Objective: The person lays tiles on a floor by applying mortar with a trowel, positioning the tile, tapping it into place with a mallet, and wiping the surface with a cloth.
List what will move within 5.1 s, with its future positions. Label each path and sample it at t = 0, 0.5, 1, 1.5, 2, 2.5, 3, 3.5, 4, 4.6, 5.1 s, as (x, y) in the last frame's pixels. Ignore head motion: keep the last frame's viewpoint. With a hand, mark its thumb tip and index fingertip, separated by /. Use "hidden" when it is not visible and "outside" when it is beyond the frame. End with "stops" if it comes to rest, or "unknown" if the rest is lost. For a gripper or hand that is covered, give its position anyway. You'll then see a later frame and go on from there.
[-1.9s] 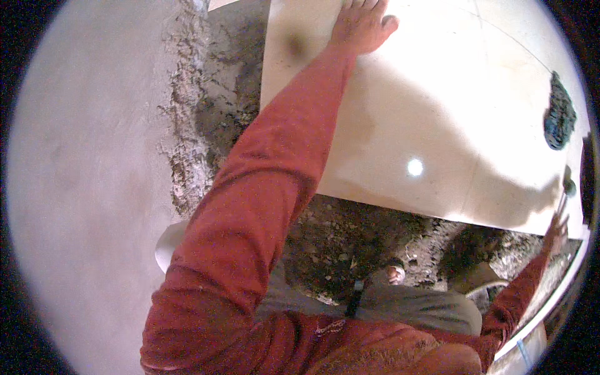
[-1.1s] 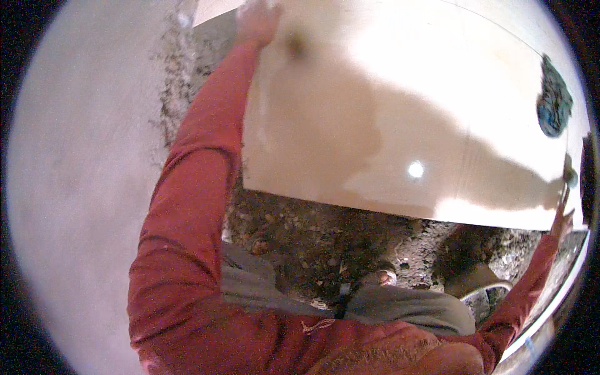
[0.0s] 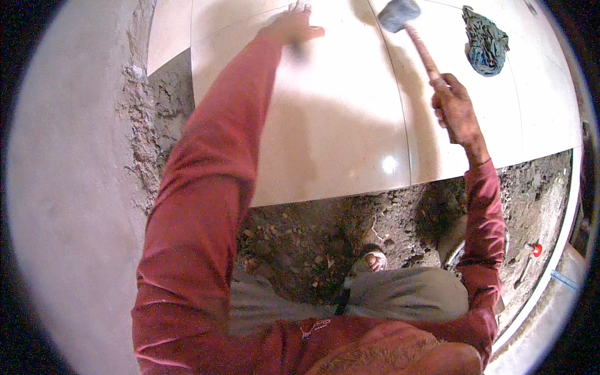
rubber mallet with wooden handle: (416, 41) (385, 26) (363, 47) (373, 31) (373, 56) (376, 115) (358, 97) (465, 190) (486, 205) (447, 197) (372, 175)
left hand: (318, 28)/(306, 3) (318, 43)/(307, 2) (315, 44)/(303, 6) (314, 42)/(299, 5) (316, 43)/(309, 21) (313, 119)/(316, 63) (315, 119)/(315, 61) (318, 101)/(305, 60) (401, 191)/(414, 159) (351, 188)/(349, 138) (327, 167)/(325, 125)
right hand: (434, 75)/(431, 88) (387, 74)/(401, 80) (376, 81)/(390, 88) (386, 80)/(398, 87) (386, 110)/(396, 113) (385, 164)/(401, 154) (381, 168)/(399, 158) (469, 186)/(464, 182) (471, 215)/(462, 211) (433, 225)/(433, 220) (384, 215)/(397, 205)

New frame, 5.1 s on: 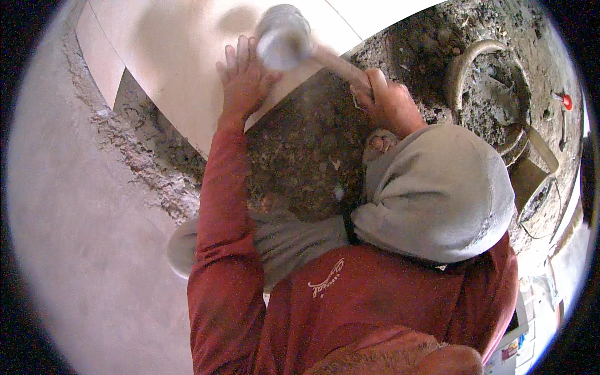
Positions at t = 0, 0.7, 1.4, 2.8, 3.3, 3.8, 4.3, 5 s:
rubber mallet with wooden handle: (317, 53) (297, 54) (305, 36) (237, 95) (232, 92) outside outside (142, 18)
left hand: (280, 74)/(254, 41) (283, 73)/(257, 41) (282, 71)/(253, 39) (207, 78)/(193, 54) (214, 74)/(198, 48) (212, 49)/(178, 34) (213, 46)/(178, 29) (214, 47)/(182, 36)
right hand: (352, 84)/(363, 68) (341, 74)/(352, 56) (341, 72)/(355, 62) (287, 111)/(295, 93) (286, 100)/(297, 82) (229, 3)/outside outside (159, 24)/(174, 8)

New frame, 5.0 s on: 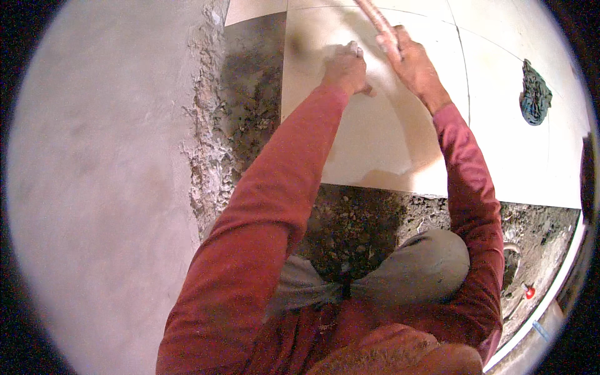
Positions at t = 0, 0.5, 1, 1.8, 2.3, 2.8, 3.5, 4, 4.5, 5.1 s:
rubber mallet with wooden handle: (372, 13) (401, 45) (436, 48) (471, 72) (453, 121) (462, 115) (520, 125) (549, 134) stops
dark blue-green cloth: (534, 94) (534, 94) (534, 94) (534, 94) (534, 94) (534, 94) (527, 80) (520, 68) outside (459, 28)
left hand: (370, 93)/(356, 53) (373, 94)/(357, 55) (371, 93)/(357, 49) (366, 91)/(355, 49) (363, 85)/(352, 45) (360, 85)/(348, 45) (374, 81)/(352, 58) (377, 88)/(361, 63) (378, 99)/(363, 72) (379, 89)/(361, 64)
right hand: (385, 42)/(392, 39) (416, 58)/(430, 59) (439, 87)/(449, 94) (456, 121)/(466, 128) (438, 156)/(450, 156) (452, 160)/(459, 158) (541, 166)/(547, 168) (521, 54)/(528, 56) (286, 2)/outside outside

